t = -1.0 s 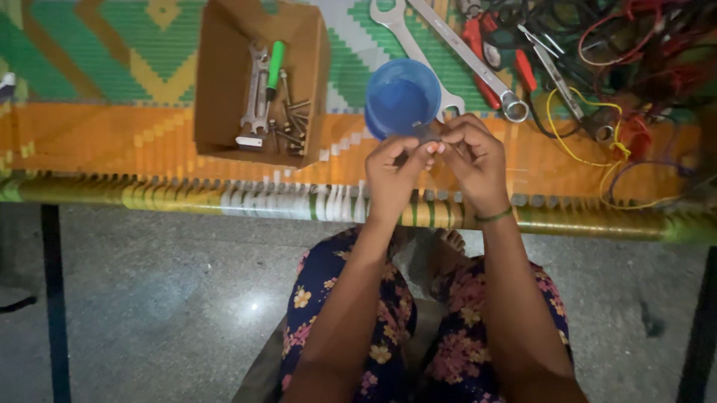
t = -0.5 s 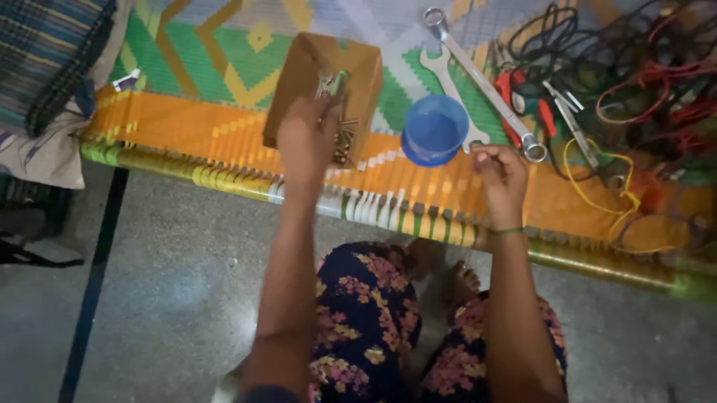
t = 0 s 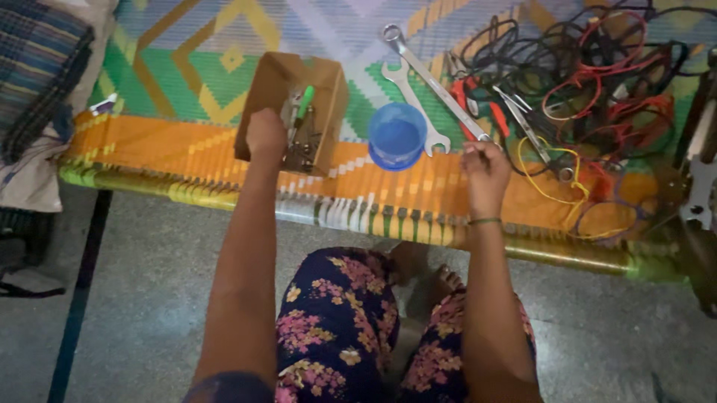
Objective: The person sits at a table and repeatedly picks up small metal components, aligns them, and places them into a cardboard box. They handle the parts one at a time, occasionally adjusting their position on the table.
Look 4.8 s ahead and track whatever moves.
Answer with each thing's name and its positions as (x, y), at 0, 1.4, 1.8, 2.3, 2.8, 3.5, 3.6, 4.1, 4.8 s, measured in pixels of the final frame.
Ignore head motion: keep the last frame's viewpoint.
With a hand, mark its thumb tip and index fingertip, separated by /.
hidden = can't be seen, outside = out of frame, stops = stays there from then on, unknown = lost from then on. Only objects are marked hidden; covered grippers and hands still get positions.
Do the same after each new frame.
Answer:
black-handled screwdriver: (530, 116) (530, 116) (528, 111) (504, 109) (445, 178) (444, 178) (444, 179) (443, 177) (447, 205)
thin metal rod: (525, 105) (525, 105) (525, 105) (525, 105) (525, 105) (525, 105) (525, 105) (525, 105) (508, 157)
left hand: (274, 121)/(273, 124) (467, 189)/(470, 179) (463, 183)/(468, 177) (452, 170)/(459, 163) (446, 167)/(460, 167) (447, 168)/(458, 167) (447, 169)/(460, 166) (447, 171)/(459, 167) (456, 190)/(455, 198)
right hand: (470, 148)/(468, 149) (534, 144)/(544, 103) (526, 134)/(543, 104) (496, 118)/(505, 107) (512, 127)/(512, 121) (534, 116)/(536, 109) (534, 116)/(535, 110) (536, 119)/(538, 116) (554, 126)/(560, 125)

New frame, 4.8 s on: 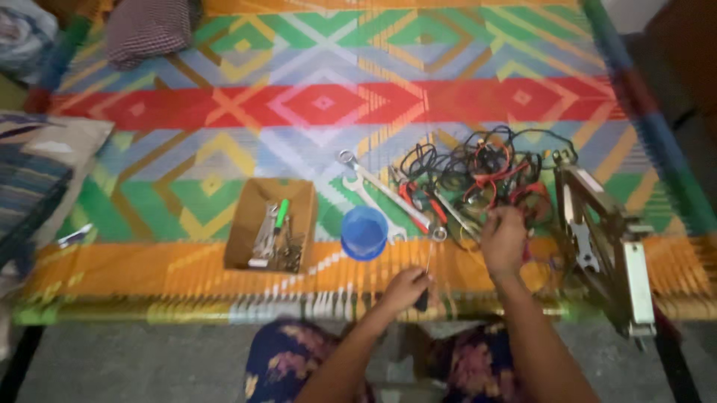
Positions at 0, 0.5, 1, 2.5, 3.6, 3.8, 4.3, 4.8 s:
black-handled screwdriver: (425, 287) (412, 285) (404, 255) hidden hidden (271, 231) stops
thin metal rod: (463, 237) (465, 275) (420, 249) hidden hidden hidden hidden hidden
small black cap piece: hidden (438, 295) hidden (419, 250) (421, 246) (428, 246) (453, 227) hidden
left hand: (429, 273)/(429, 280) (409, 268)/(422, 266) (406, 252)/(410, 259) (267, 219)/(267, 220) (300, 214)/(288, 209) (394, 257)/(390, 245) (437, 284)/(437, 264) (440, 292)/(442, 282)
right hand: (491, 213)/(494, 212) (485, 259)/(482, 261) (437, 244)/(432, 248) (407, 246)/(404, 249) (409, 242)/(406, 245) (417, 240)/(414, 242) (455, 222)/(457, 219) (473, 208)/(470, 202)

